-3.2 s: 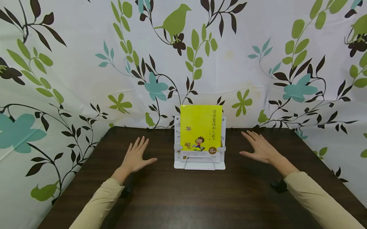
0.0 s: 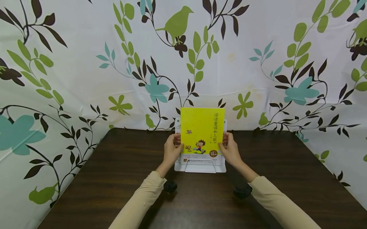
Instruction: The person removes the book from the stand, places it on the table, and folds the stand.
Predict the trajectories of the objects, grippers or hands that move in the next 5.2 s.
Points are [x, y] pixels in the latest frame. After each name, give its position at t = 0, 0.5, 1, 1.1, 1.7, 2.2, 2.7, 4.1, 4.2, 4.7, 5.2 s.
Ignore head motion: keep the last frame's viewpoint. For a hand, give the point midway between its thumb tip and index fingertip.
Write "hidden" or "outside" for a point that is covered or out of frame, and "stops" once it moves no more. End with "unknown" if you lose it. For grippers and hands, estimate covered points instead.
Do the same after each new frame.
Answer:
yellow children's book: [202, 134] [201, 134] [200, 129] [200, 128] [201, 120] [199, 118] [205, 128] [239, 166] [242, 168] [251, 176] [255, 176]
left hand: [180, 140] [180, 140] [178, 135] [178, 132] [177, 125] [175, 124] [182, 133] [217, 169] [220, 171] [229, 176] [235, 179]
right hand: [220, 139] [220, 139] [219, 132] [219, 130] [219, 123] [219, 121] [227, 129] [261, 168] [264, 170] [274, 177] [278, 176]

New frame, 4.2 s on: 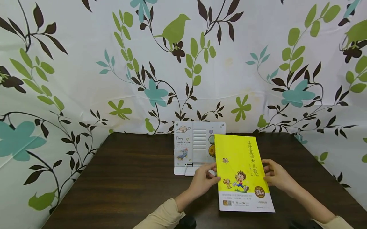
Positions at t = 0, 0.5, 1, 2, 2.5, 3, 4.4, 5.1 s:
yellow children's book: [241, 170] [250, 178] [254, 178] [260, 179] stops
left hand: [219, 173] [228, 179] [234, 182] [243, 188] [245, 190] [245, 190] [170, 143] [173, 145]
right hand: [263, 172] [272, 179] [277, 178] [283, 176] [284, 180] unknown

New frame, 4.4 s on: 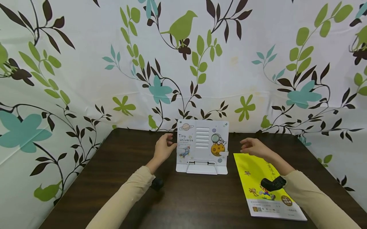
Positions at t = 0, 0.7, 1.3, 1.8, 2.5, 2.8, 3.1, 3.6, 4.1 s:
white folding book stand: [202, 147] [202, 147] [201, 148] [201, 151] [201, 156] stops
left hand: [173, 141] [176, 142] [175, 145] [174, 153] [178, 162] [180, 165] [177, 157] [176, 142] [177, 141]
right hand: [241, 149] [227, 144] [226, 144] [224, 144] [223, 143] [224, 143] [228, 142] [221, 169] [213, 171]

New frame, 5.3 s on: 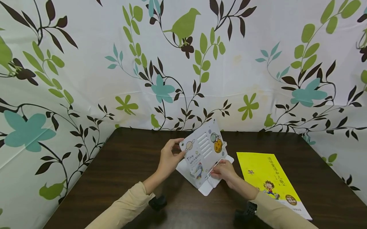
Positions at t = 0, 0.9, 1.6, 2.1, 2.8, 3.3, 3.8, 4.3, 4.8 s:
white folding book stand: [205, 156] [207, 158] [211, 157] [210, 157] [210, 157] [210, 158] [210, 157] [214, 158] [216, 158]
left hand: [183, 147] [196, 158] [203, 157] [197, 157] [189, 167] [192, 169] stops
right hand: [215, 168] [217, 160] [219, 158] [218, 157] [210, 165] [210, 166] [211, 166] [217, 165] [220, 165]

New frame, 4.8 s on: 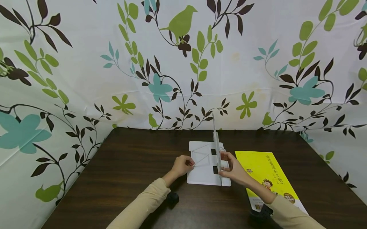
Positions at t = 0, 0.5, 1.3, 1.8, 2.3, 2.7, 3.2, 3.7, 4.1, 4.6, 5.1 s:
white folding book stand: [214, 157] [214, 157] [214, 157] [213, 157] [209, 157] [204, 157] [201, 157] [200, 159] [199, 162] stops
left hand: [191, 169] [192, 169] [192, 169] [187, 164] [192, 154] [193, 152] [186, 156] [177, 164] [173, 173] [172, 180] [172, 180]
right hand: [218, 165] [218, 165] [218, 165] [216, 165] [211, 166] [206, 168] [204, 170] [208, 175] [208, 177] [207, 179] [210, 177]

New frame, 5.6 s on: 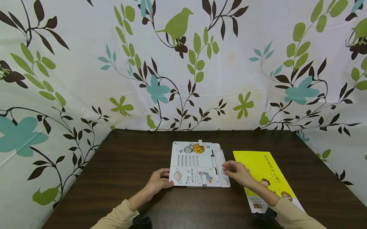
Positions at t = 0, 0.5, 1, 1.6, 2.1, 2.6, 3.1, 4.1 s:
right hand: [223, 172] [223, 173] [222, 173] [220, 175] [215, 173] [202, 184] [201, 183] [201, 146]

